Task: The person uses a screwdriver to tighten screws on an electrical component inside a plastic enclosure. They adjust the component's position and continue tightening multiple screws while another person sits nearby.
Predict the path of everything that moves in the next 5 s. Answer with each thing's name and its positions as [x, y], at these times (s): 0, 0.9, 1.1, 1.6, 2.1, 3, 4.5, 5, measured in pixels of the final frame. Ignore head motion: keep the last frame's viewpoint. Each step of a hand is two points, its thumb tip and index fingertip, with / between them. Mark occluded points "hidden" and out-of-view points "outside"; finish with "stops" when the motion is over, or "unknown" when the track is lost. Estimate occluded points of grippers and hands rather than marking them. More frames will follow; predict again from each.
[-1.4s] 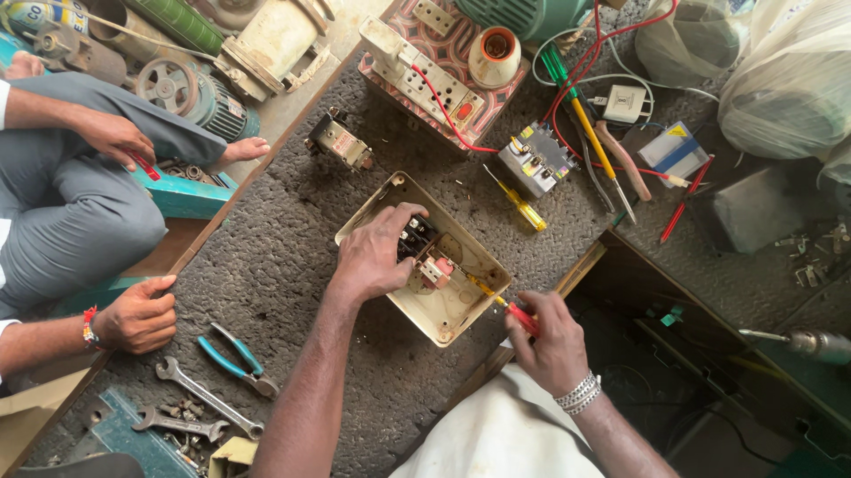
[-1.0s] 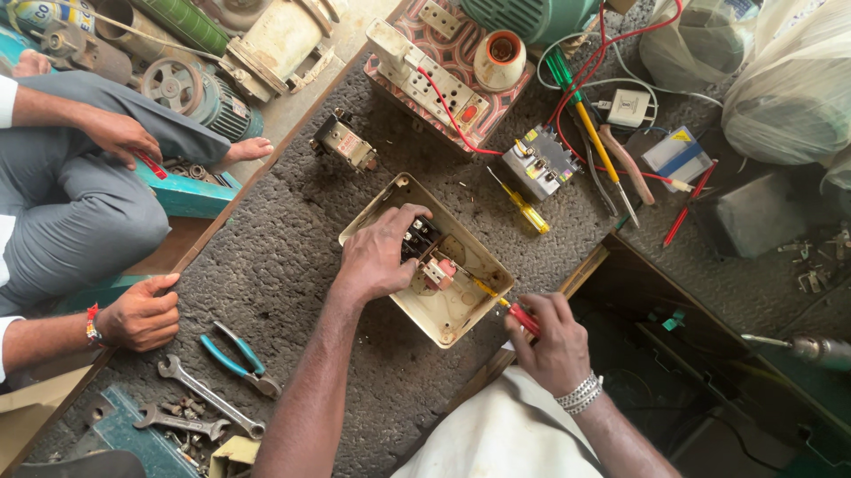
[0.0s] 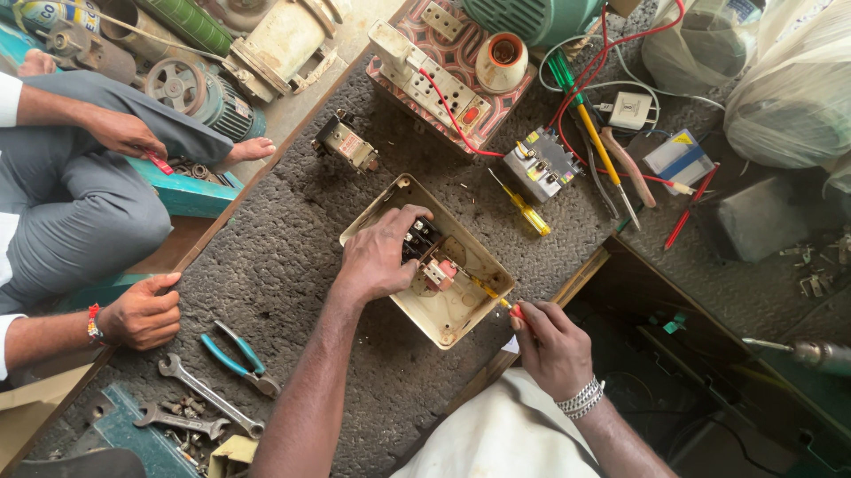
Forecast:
right hand: [517, 321]/[520, 303] [510, 329]/[518, 311] [509, 321]/[509, 307] [508, 325]/[512, 312] [508, 328]/[515, 317] [509, 329]/[516, 315] [512, 325]/[519, 310] [509, 321]/[509, 316]

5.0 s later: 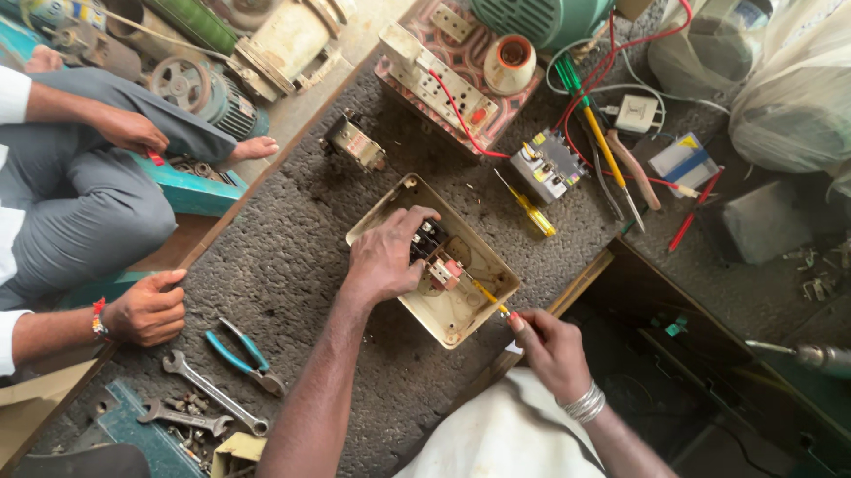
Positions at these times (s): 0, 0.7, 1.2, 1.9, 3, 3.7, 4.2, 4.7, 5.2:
red-handled screwdriver with yellow shaft: [497, 303] [497, 303] [498, 300] [538, 351] [485, 313] [485, 310] [482, 313] [488, 307] [486, 314]
black and pink electrical component: [432, 252] [432, 254] [432, 252] [434, 238] [441, 233] [445, 234] [442, 233] [439, 237] [436, 240]
beige plastic enclosure: [432, 260] [432, 261] [433, 259] [434, 245] [445, 236] [447, 237] [446, 236] [443, 242] [440, 243]
left hand: [418, 264]/[430, 214] [418, 264]/[431, 215] [418, 260]/[432, 211] [429, 252]/[433, 192] [422, 251]/[421, 207] [425, 253]/[423, 206] [422, 253]/[421, 207] [417, 259]/[417, 211] [414, 262]/[416, 213]
right hand: [512, 322]/[512, 317] [515, 330]/[516, 309] [520, 320]/[512, 304] [565, 380]/[560, 362] [496, 340]/[490, 323] [496, 338]/[495, 316] [495, 338]/[495, 317] [503, 320]/[500, 317] [499, 339]/[502, 321]

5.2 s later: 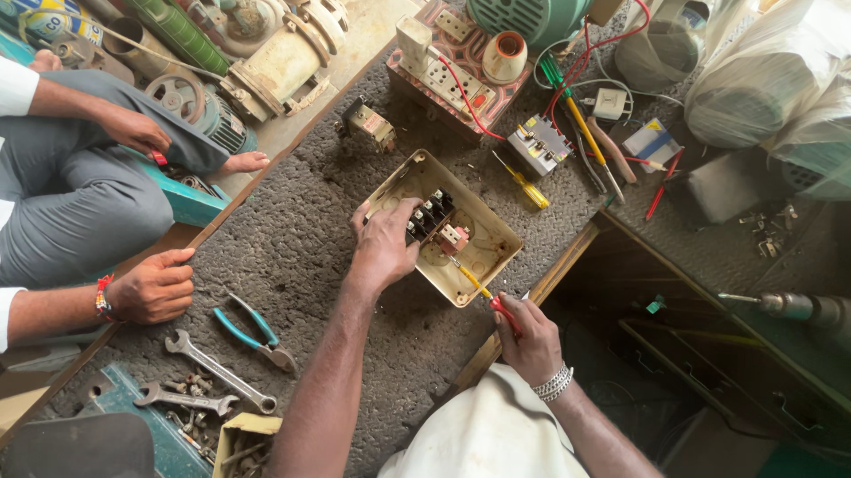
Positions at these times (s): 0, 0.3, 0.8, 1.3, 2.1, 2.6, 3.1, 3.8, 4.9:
right hand: [499, 315]/[501, 297] [494, 318]/[503, 303] [498, 311]/[504, 296] [498, 308]/[499, 292] [493, 320]/[491, 296] [497, 318]/[492, 296] [496, 315]/[497, 295] [494, 305]/[483, 291] [490, 309]/[482, 293]

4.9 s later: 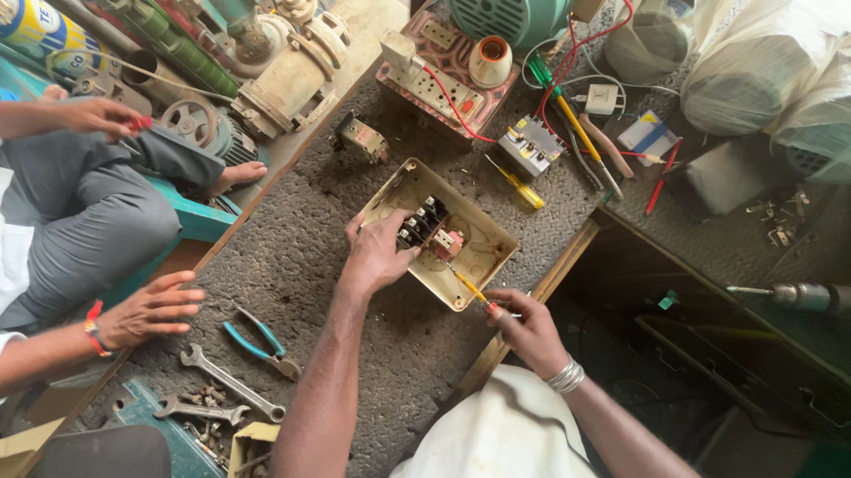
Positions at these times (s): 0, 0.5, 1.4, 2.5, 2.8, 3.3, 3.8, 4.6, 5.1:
red-handled screwdriver with yellow shaft: [480, 296] [480, 295] [477, 298] [528, 328] [539, 315] [506, 283] [499, 286] stops
black and pink electrical component: [429, 231] [429, 232] [431, 234] [426, 232] [427, 232] [425, 243] [426, 252] stops
beige plastic enclosure: [435, 234] [434, 235] [435, 236] [430, 235] [428, 236] [427, 246] [428, 254] stops
right hand: [494, 312]/[486, 296] [495, 322]/[488, 299] [495, 312]/[484, 302] [548, 352]/[543, 336] [558, 343]/[554, 325] [524, 312]/[516, 291] [519, 312]/[511, 291] stops

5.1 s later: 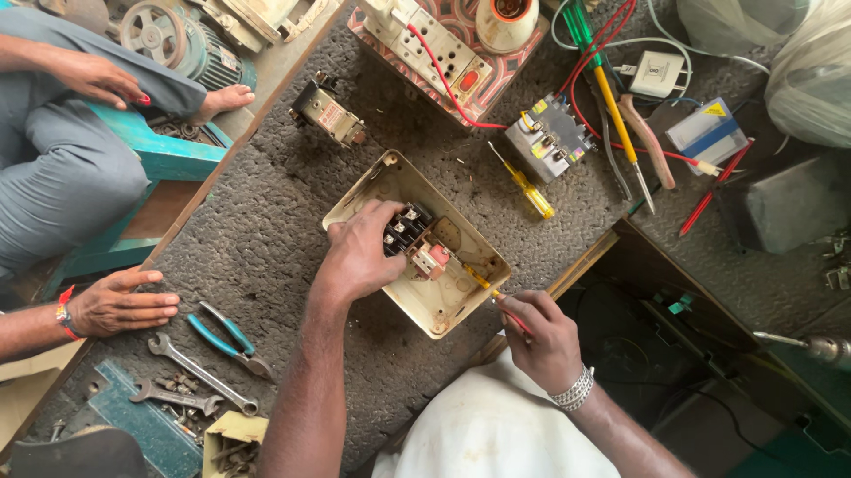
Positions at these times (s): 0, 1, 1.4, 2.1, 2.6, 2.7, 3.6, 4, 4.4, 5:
black and pink electrical component: [415, 242] [405, 242] [400, 239] [399, 238] [397, 238] [399, 237] [402, 233] [403, 236] [398, 233] [400, 224]
beige plastic enclosure: [416, 244] [408, 245] [405, 243] [404, 242] [402, 241] [402, 241] [404, 238] [406, 240] [397, 242] [398, 233]
left hand: [397, 257]/[398, 208] [391, 257]/[391, 206] [385, 256]/[385, 204] [385, 256]/[384, 205] [384, 254]/[384, 204] [383, 253]/[383, 204] [387, 249]/[385, 199] [387, 252]/[385, 202] [386, 243]/[385, 198] [386, 239]/[384, 194]
right hand: [505, 316]/[501, 299] [498, 317]/[493, 300] [496, 320]/[491, 298] [495, 317]/[489, 296] [499, 307]/[495, 288] [495, 304]/[491, 287] [500, 313]/[493, 295] [495, 307]/[496, 289] [499, 304]/[503, 287] [489, 294]/[490, 287]

